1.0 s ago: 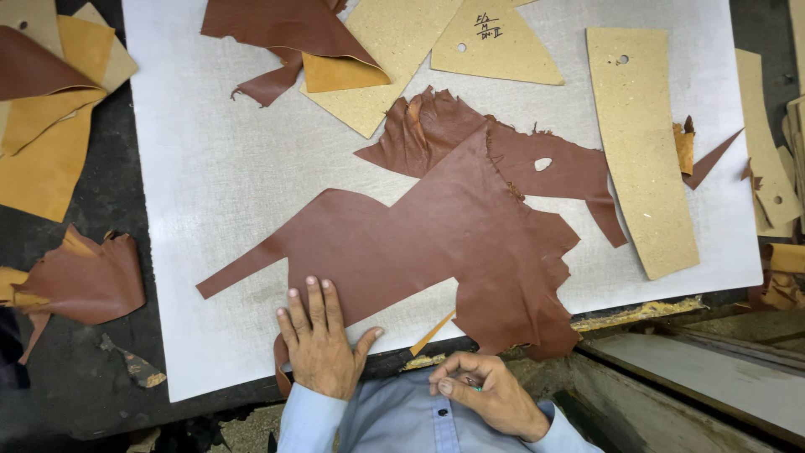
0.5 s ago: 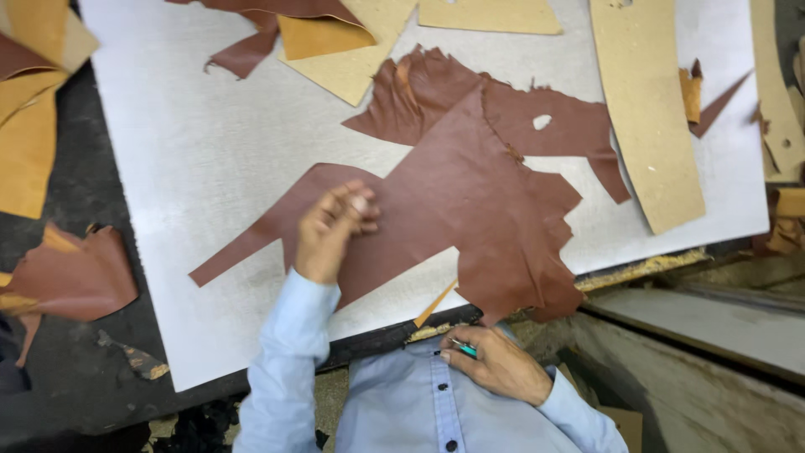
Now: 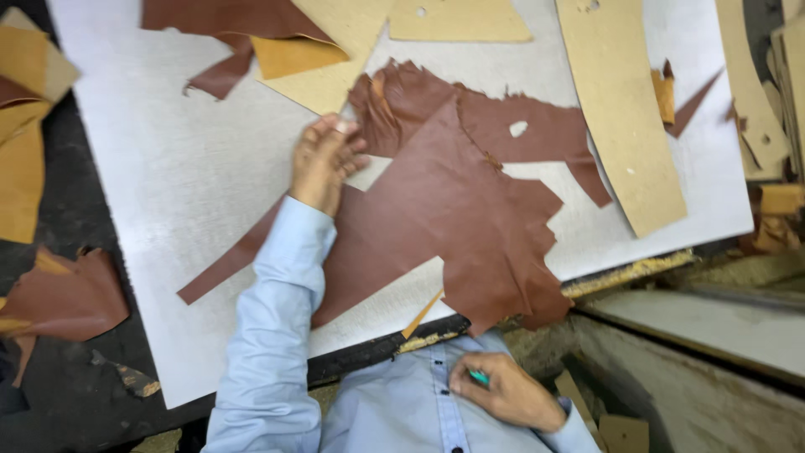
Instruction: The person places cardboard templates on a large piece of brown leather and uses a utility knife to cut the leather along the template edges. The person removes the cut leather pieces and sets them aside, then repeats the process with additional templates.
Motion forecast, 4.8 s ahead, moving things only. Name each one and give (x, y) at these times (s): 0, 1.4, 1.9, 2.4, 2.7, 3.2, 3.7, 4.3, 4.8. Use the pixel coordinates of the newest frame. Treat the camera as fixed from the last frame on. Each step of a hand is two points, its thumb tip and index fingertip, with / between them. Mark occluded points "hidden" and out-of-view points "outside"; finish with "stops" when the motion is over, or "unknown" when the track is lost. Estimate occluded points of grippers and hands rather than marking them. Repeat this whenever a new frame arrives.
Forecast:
rectangular cardboard template with hole: (57, 73) (57, 73) outside (55, 143) (76, 134) (19, 114) (176, 189) (368, 243) (396, 264)
long cardboard template with rounded corner: outside outside outside (88, 37) (118, 157) stops
folded brown leather piece with tan underside: (18, 91) (18, 91) outside (166, 91) (186, 116) stops
flat tan leather piece: (18, 189) (18, 189) outside (92, 204) (167, 213) stops
utility knife with teal handle: (478, 376) (495, 292) (483, 285) (472, 286) (467, 284) (469, 278) (477, 290) (488, 262) (535, 263)
left hand: (341, 129)/(339, 119) (228, 137)/(188, 112) (19, 123)/outside (210, 152)/(174, 117) (87, 141)/(33, 131) outside (79, 288)/(62, 283) (297, 296)/(264, 279) (349, 342)/(311, 321)
right hand: (455, 386)/(457, 383) (458, 299)/(460, 297) (456, 289)/(455, 288) (443, 289)/(441, 289) (440, 288)/(437, 287) (443, 284)/(441, 283) (449, 292)/(445, 281) (468, 252)/(470, 231) (497, 260)/(503, 241)

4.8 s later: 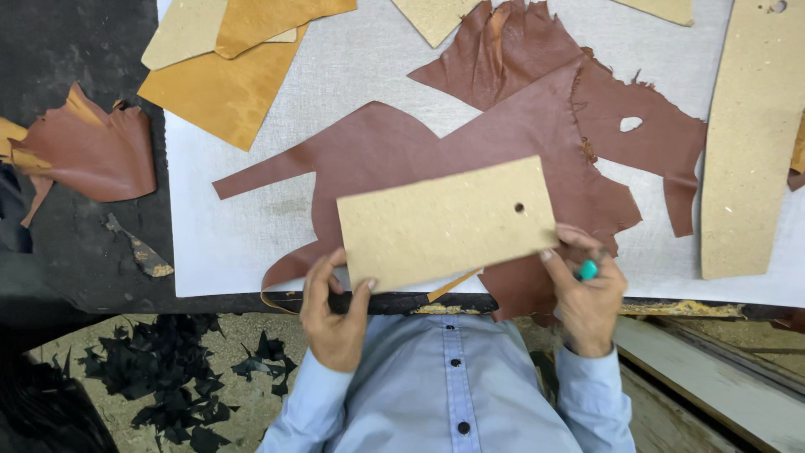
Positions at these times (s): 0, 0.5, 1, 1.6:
rectangular cardboard template with hole: (447, 224) (457, 295) (438, 273) (422, 204)
utility knife with teal handle: (587, 269) (607, 324) (591, 312) (558, 259)
left hand: (370, 285)/(339, 253) (369, 354)/(348, 324) (349, 331)/(330, 302) (342, 274)/(312, 235)
right hand: (547, 253)/(561, 236) (563, 312)/(572, 301) (546, 299)/(555, 293) (528, 247)/(528, 240)

